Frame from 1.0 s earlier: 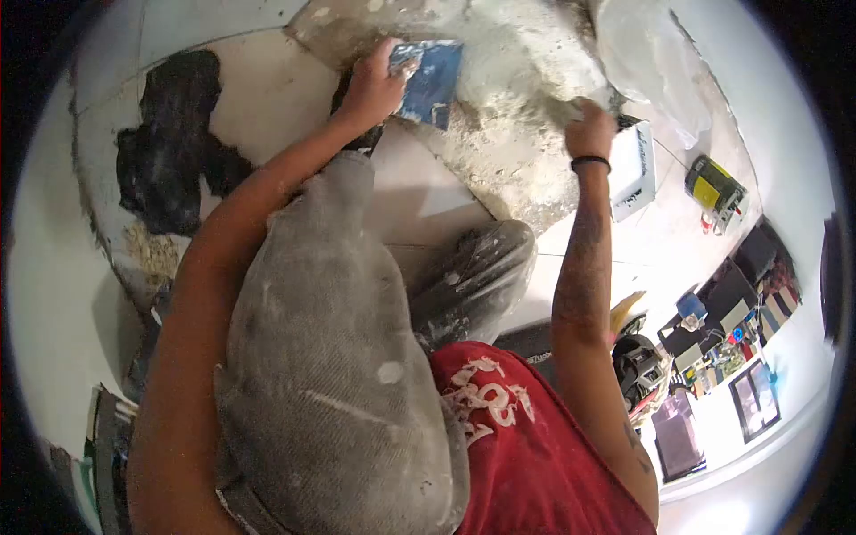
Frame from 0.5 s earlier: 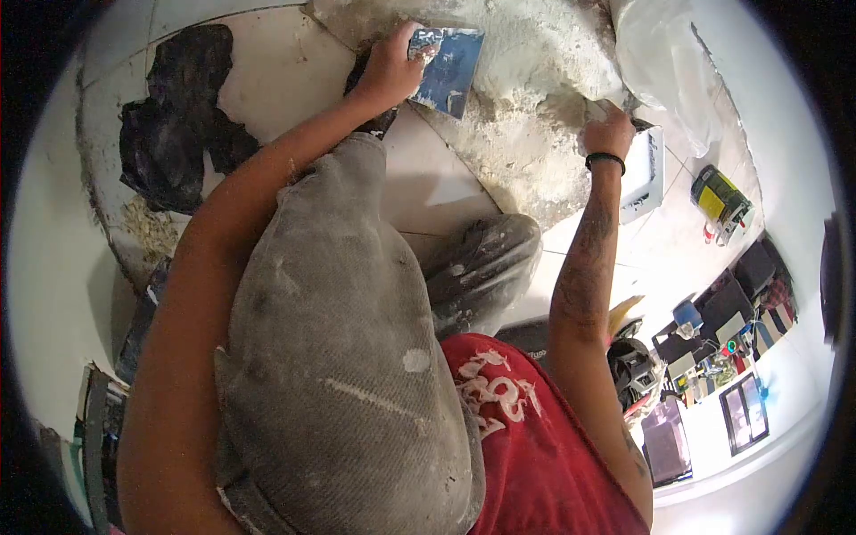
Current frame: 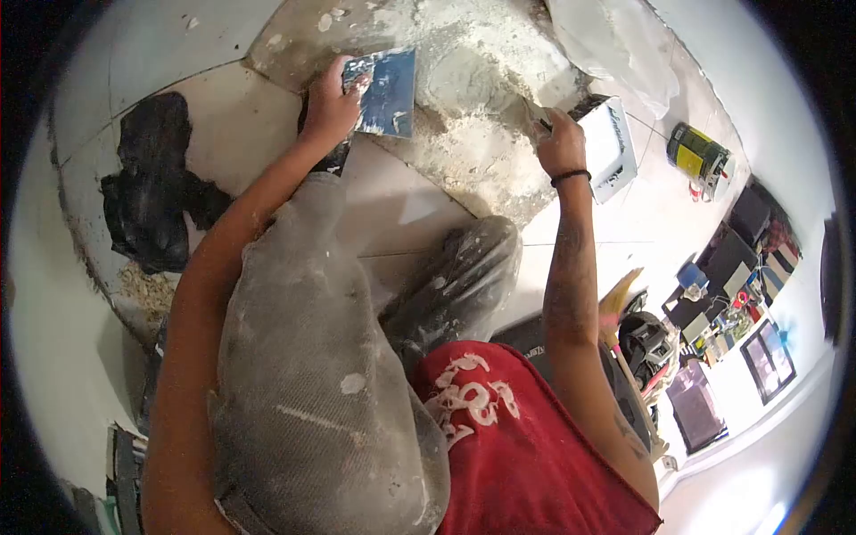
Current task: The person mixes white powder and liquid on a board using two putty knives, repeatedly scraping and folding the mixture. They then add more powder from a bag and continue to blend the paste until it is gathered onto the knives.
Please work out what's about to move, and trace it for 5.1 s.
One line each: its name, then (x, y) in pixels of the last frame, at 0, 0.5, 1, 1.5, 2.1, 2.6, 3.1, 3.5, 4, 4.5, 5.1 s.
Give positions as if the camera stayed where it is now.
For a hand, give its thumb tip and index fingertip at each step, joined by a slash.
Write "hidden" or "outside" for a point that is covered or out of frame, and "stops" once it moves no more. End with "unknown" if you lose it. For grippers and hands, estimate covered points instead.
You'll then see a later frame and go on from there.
wide blue steel putty knife: (383, 92) (383, 92) (385, 91) (385, 91) (386, 92) (386, 92) (386, 90) (384, 91) (383, 92) (382, 94) (470, 83)
dark paste-coated putty knife: (532, 116) (537, 109) (537, 118) (538, 109) (519, 97) (522, 87) (502, 93) (494, 70) (488, 59) (494, 72) (529, 110)
left hand: (367, 74)/(357, 61) (367, 75)/(358, 64) (369, 73)/(361, 63) (368, 76)/(358, 64) (368, 76)/(359, 64) (366, 78)/(360, 69) (367, 73)/(361, 62) (368, 77)/(359, 66) (367, 75)/(358, 62) (364, 74)/(356, 61) (471, 63)/(456, 49)
right hand: (538, 125)/(539, 111) (537, 123)/(534, 107) (547, 136)/(546, 117) (537, 122)/(538, 111) (533, 110)/(525, 96) (536, 110)/(519, 91) (522, 103)/(501, 90) (522, 88)/(497, 78) (511, 70)/(491, 65) (518, 76)/(499, 70) (547, 121)/(546, 114)

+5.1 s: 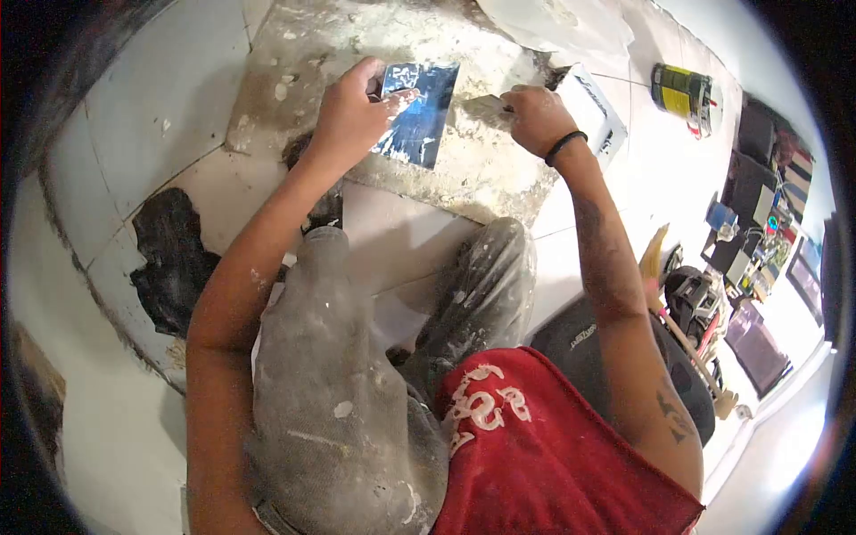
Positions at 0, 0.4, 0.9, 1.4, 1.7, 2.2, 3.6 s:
wide blue steel putty knife: (416, 112) (482, 131) (478, 117) (520, 133) (512, 125) (507, 75) (486, 138)
dark paste-coated putty knife: (490, 111) (502, 145) (513, 147) (520, 135) (538, 127) (536, 139) (516, 111)
left hand: (409, 94)/(392, 85) (483, 128)/(476, 101) (483, 107)/(477, 88) (514, 126)/(513, 118) (497, 124)/(492, 120) (501, 83)/(492, 70) (475, 184)/(487, 173)
right hand: (510, 116)/(507, 109) (510, 136)/(520, 140) (526, 148)/(534, 141) (531, 146)/(530, 145) (523, 156)/(524, 153) (549, 163)/(549, 167) (545, 134)/(533, 115)

